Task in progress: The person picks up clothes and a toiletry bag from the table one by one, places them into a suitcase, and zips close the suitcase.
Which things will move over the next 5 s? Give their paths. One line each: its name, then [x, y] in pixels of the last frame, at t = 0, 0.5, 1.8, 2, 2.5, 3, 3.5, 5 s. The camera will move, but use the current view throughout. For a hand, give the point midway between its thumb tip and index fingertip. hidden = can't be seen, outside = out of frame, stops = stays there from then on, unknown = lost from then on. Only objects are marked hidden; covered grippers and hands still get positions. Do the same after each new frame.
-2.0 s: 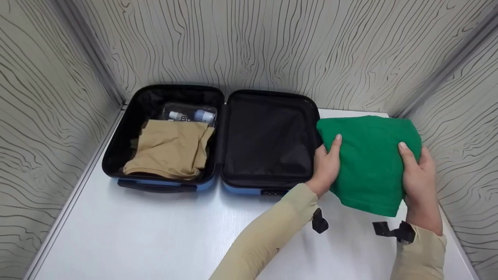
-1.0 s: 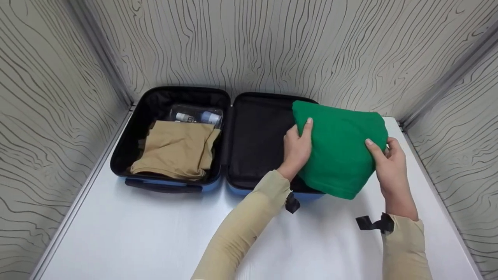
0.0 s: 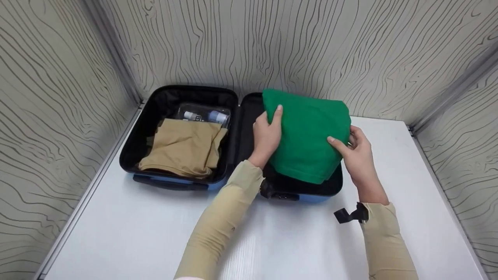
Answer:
folded green garment: [305, 135] [287, 130] [231, 117] [220, 117] [200, 123] [190, 133] [193, 140] [193, 143]
left hand: [285, 123] [265, 117] [209, 101] [198, 105] [177, 115] [171, 124] [169, 137] [148, 140]
right hand: [340, 137] [322, 129] [271, 120] [260, 122] [236, 133] [224, 144] [221, 153] [261, 146]

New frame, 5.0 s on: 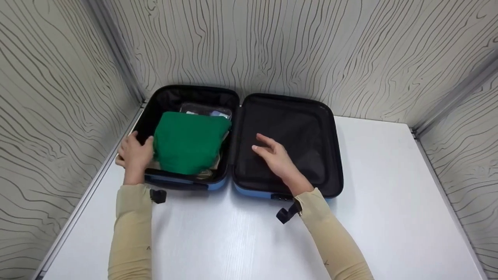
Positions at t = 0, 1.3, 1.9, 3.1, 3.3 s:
blue hard-shell suitcase: [233, 143] [233, 143] [233, 144] [240, 144] [243, 144]
left hand: [149, 139] [133, 169] [133, 169] [136, 169] [139, 169]
right hand: [262, 147] [329, 153] [347, 172] [353, 185] [359, 185]

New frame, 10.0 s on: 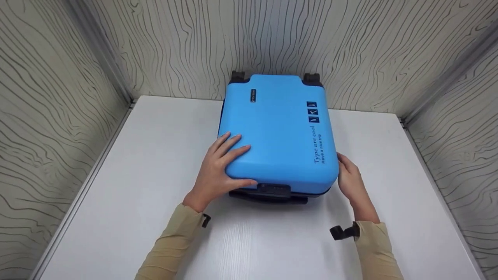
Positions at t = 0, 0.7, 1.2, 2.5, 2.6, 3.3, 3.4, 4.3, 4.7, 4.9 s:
right hand: [343, 161] [335, 180] [334, 178] [328, 204] [325, 205] [300, 209] [294, 208] [245, 203] [236, 202] [233, 198]

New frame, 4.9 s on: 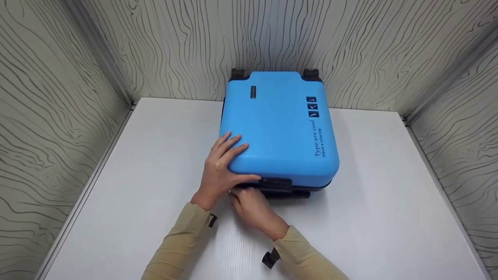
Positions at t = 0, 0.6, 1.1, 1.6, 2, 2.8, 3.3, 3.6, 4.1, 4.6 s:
blue hard-shell suitcase: [278, 131] [283, 135] [289, 141] [287, 141] [284, 143] [268, 142] [268, 136] [272, 129] [277, 124] [277, 124]
left hand: [258, 168] [256, 163] [264, 146] [263, 149] [265, 156] [273, 180] [288, 179] [293, 166] [290, 149] [291, 150]
right hand: [235, 200] [244, 211] [257, 224] [267, 225] [283, 226] [312, 214] [336, 190] [342, 176] [346, 163] [343, 171]

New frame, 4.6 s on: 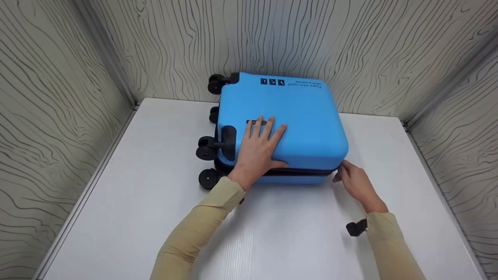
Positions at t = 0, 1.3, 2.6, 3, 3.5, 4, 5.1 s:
blue hard-shell suitcase: [279, 127] [279, 127] [280, 127] [280, 128] [282, 127] [283, 133] [282, 141]
right hand: [343, 174] [334, 194] [264, 192] [256, 191] [256, 188] [271, 204] [287, 208]

